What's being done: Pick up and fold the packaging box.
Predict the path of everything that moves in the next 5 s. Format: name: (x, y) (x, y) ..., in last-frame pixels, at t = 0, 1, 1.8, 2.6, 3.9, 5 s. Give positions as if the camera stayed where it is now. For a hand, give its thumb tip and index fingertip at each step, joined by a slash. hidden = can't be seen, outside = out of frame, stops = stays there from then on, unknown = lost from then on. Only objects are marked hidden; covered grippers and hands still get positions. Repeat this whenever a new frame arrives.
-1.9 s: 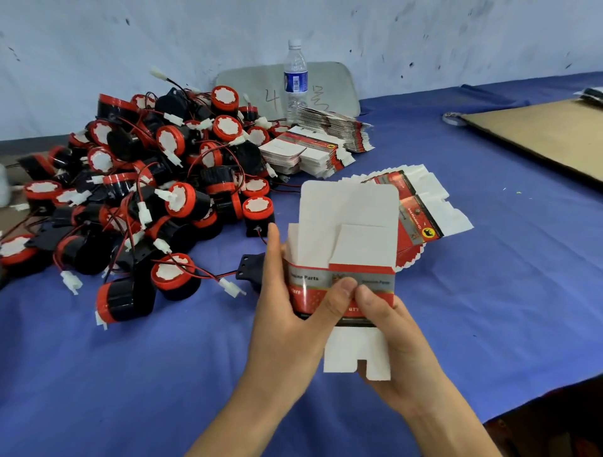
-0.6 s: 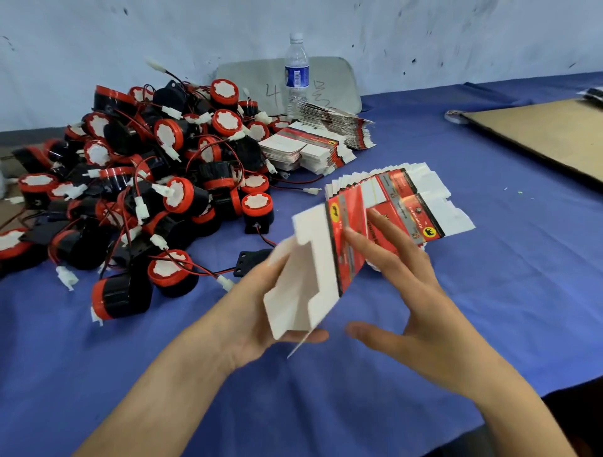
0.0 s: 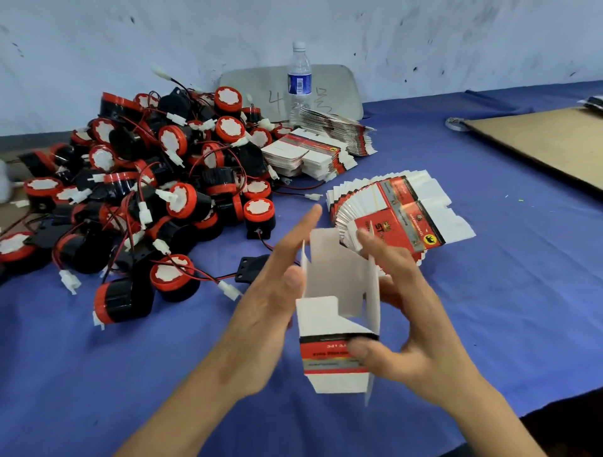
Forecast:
red and white packaging box: (339, 316) (367, 345) (367, 325) (355, 325) (371, 317) (356, 294)
black and red round sensor with wire: (254, 269) (254, 269) (254, 269) (254, 269) (254, 269) (324, 193)
left hand: (304, 246)/(319, 206) (368, 298)/(353, 261) (379, 334)/(377, 251) (362, 325)/(324, 241) (376, 334)/(351, 241) (300, 166)/(308, 163)
right hand: (343, 335)/(359, 228) (375, 318)/(355, 321) (371, 315)/(370, 266) (354, 316)/(369, 253) (405, 310)/(399, 241) (405, 293)/(470, 180)

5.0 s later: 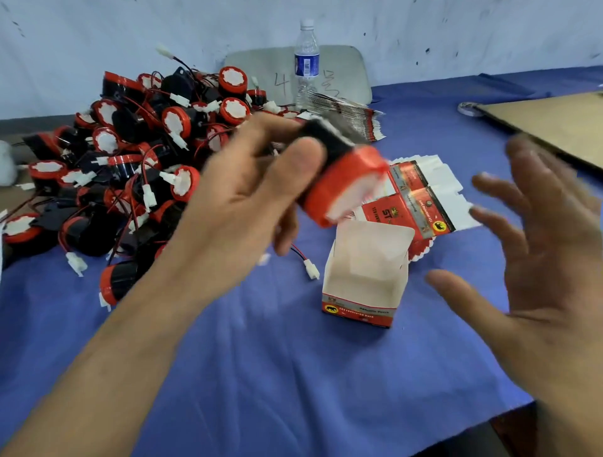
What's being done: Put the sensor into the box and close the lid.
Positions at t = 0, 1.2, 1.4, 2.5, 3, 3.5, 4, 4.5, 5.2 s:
red and white packaging box: (365, 278) (360, 280) (360, 287) (352, 277) (350, 274) (348, 277) (346, 274) stops
black and red round sensor with wire: (334, 172) (352, 291) (345, 295) (338, 292) (342, 295) (336, 291) hidden hidden (332, 297)
left hand: (310, 141)/(317, 140) (328, 240)/(327, 237) (371, 261)/(369, 256) (326, 306)/(323, 312) (309, 326)/(322, 317) (297, 294)/(313, 301) (308, 297)/(319, 295) (313, 296)/(320, 293) (335, 278)/(329, 277)
right hand: (416, 278)/(492, 157) (340, 288)/(348, 271) (346, 296)/(347, 289) (346, 284)/(318, 266) (348, 288)/(316, 268) (346, 287)/(325, 283) (328, 280)/(320, 276) (321, 289)/(314, 278) (330, 290)/(331, 265)

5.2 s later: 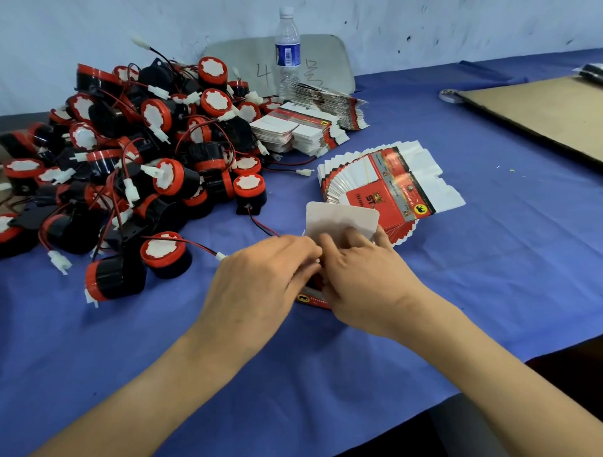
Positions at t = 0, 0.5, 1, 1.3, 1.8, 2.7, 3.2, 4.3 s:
red and white packaging box: (334, 256) (336, 267) (340, 267) (335, 276) (330, 278) (332, 269) (333, 273) (337, 274)
black and red round sensor with wire: (318, 281) (334, 276) (334, 276) hidden hidden hidden hidden hidden
left hand: (319, 260)/(314, 261) (309, 255)/(318, 224) (313, 269)/(315, 260) (346, 292)/(324, 261) (325, 281)/(322, 253) (349, 281)/(330, 235) (313, 285)/(292, 227) (312, 273)/(316, 250)
right hand: (316, 275)/(317, 250) (344, 256)/(339, 247) (334, 277)/(368, 207) (329, 283)/(332, 247) (321, 288)/(319, 254) (333, 265)/(329, 237) (333, 280)/(327, 251) (355, 292)/(327, 267)

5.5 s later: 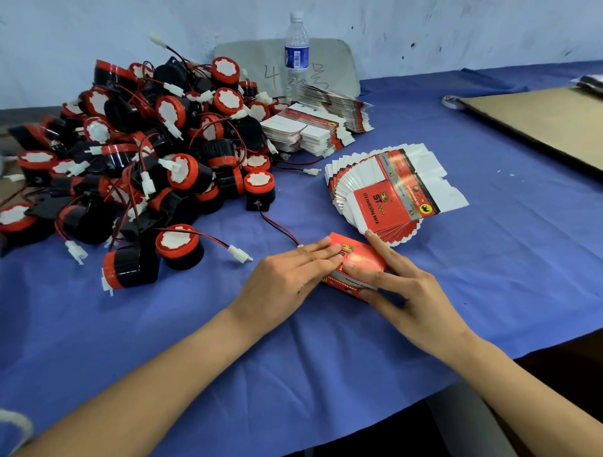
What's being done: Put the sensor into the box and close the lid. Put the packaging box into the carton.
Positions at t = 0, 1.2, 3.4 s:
red and white packaging box: (404, 199) (410, 191) (336, 201)
left hand: (321, 268)/(337, 254) (413, 214)/(405, 201) (286, 248)/(309, 225)
right hand: (360, 291)/(344, 260) (529, 199)/(508, 222) (319, 216)/(327, 209)

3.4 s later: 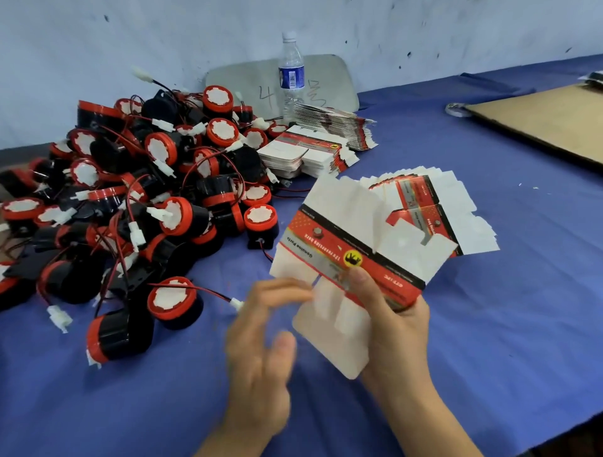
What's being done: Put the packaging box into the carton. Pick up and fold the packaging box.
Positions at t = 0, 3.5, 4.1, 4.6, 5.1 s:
red and white packaging box: (356, 264) (330, 337) (322, 331) (316, 331) (315, 329)
right hand: (334, 274)/(343, 259) (328, 325)/(333, 272) (317, 319)/(319, 294) (316, 321)/(297, 287) (337, 313)/(321, 271)

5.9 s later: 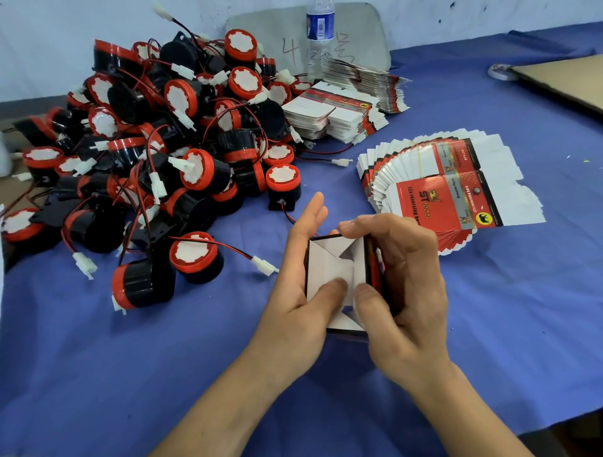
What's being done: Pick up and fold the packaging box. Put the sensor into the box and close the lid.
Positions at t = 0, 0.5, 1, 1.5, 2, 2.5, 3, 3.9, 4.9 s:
red and white packaging box: (341, 285) (341, 278) (337, 288) (335, 297) (346, 299) (313, 251) (374, 244) (393, 254) (393, 254)
black and red round sensor with wire: (196, 257) (196, 257) (196, 257) (196, 257) (196, 257) (196, 257) (196, 257) (254, 263) (412, 246)
left hand: (339, 285)/(333, 197) (341, 277)/(357, 241) (339, 285)/(358, 238) (338, 295)/(363, 227) (345, 272)/(362, 221) (357, 268)/(308, 179) (267, 231)/(260, 181) (225, 215)/(252, 186) (363, 219)/(371, 214)
right hand: (366, 282)/(360, 220) (372, 267)/(388, 218) (348, 277)/(345, 228) (345, 283)/(335, 235) (359, 279)/(334, 234) (370, 255)/(366, 212) (375, 268)/(389, 216) (332, 297)/(380, 238) (383, 256)/(405, 230)

